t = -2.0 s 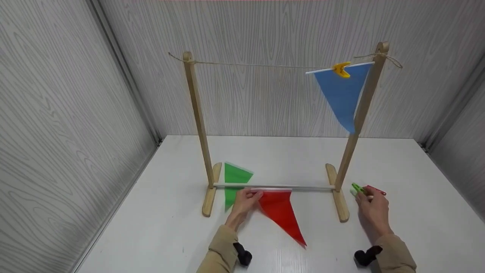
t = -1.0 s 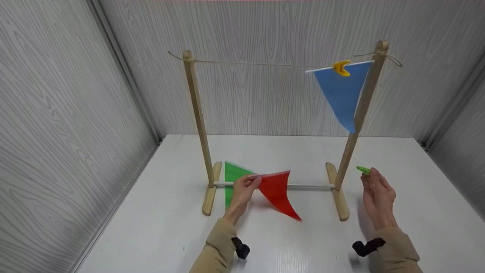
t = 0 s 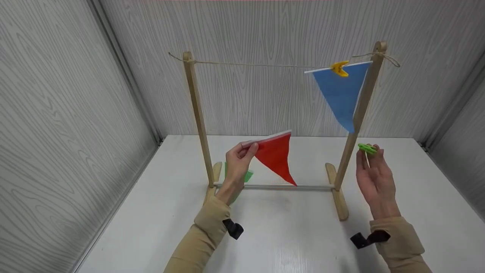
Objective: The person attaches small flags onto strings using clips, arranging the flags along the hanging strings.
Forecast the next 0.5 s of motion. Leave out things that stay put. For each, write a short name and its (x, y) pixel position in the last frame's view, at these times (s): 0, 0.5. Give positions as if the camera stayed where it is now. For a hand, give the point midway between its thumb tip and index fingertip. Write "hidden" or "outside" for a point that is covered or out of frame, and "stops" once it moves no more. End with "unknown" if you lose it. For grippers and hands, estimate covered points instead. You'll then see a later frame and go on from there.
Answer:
red triangular flag: (275, 154) (273, 135)
green clothespin: (368, 149) (360, 128)
left hand: (255, 140) (253, 121)
right hand: (373, 145) (368, 123)

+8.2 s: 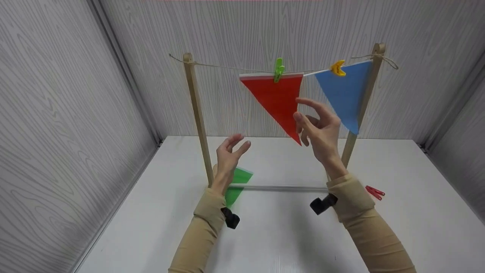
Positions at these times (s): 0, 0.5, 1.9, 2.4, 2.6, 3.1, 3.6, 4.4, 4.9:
green triangular flag: (238, 180) (238, 180) (235, 178) (237, 184) (238, 187) (248, 197) (258, 204) (264, 210) (263, 210)
left hand: (243, 135) (236, 158) (235, 187) (238, 191) (239, 193) (248, 198) (254, 200) (246, 192) (238, 194)
right hand: (294, 105) (297, 145) (294, 184) (291, 189) (291, 190) (291, 190) stops

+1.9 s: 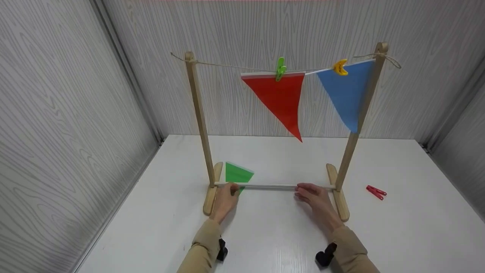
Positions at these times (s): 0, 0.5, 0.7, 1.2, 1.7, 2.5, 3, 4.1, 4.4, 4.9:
green triangular flag: (236, 177) (238, 183) (239, 186) (249, 196) (259, 204) (265, 210) (264, 209) (275, 203) (276, 204) (278, 206)
left hand: (236, 186) (239, 190) (240, 192) (249, 197) (255, 199) (247, 191) (239, 193) (253, 185) (255, 185) (257, 184)
right hand: (295, 184) (293, 188) (292, 189) (292, 190) (292, 190) (289, 192) (289, 192) (282, 182) stops

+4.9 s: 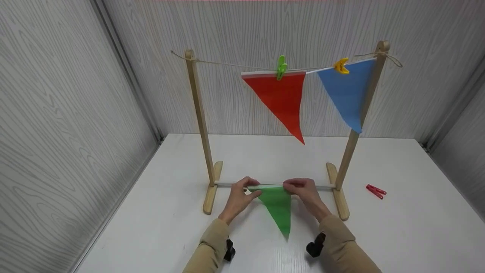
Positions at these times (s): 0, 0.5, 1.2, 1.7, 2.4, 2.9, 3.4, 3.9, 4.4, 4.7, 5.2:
green triangular flag: (278, 205) (280, 203) (277, 202) (277, 202) (277, 202) (276, 202) (276, 201) (273, 190) (265, 175) (258, 163) (248, 145)
red clothespin: (376, 191) (376, 191) (376, 191) (376, 191) (374, 191) (375, 186) (372, 182) (367, 174) (365, 166) (367, 160) (360, 150)
left hand: (257, 183) (256, 184) (254, 184) (254, 185) (254, 184) (253, 185) (253, 184) (248, 176) (241, 164) (232, 153) (221, 135)
right hand: (280, 180) (288, 176) (374, 180) (377, 190) (374, 190) (374, 184) (375, 178) (373, 166) (370, 160) (372, 155) (366, 145)

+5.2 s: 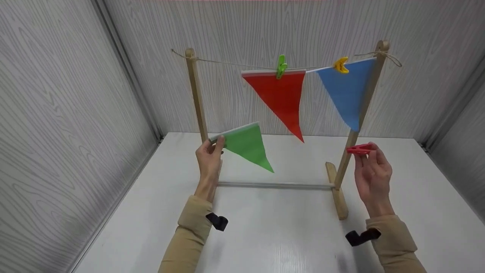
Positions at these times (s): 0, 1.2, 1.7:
green triangular flag: (248, 144) (228, 120) (223, 109)
red clothespin: (359, 149) (314, 119) (291, 96)
left hand: (220, 134) (196, 105) (192, 93)
right hand: (365, 144) (322, 112) (297, 87)

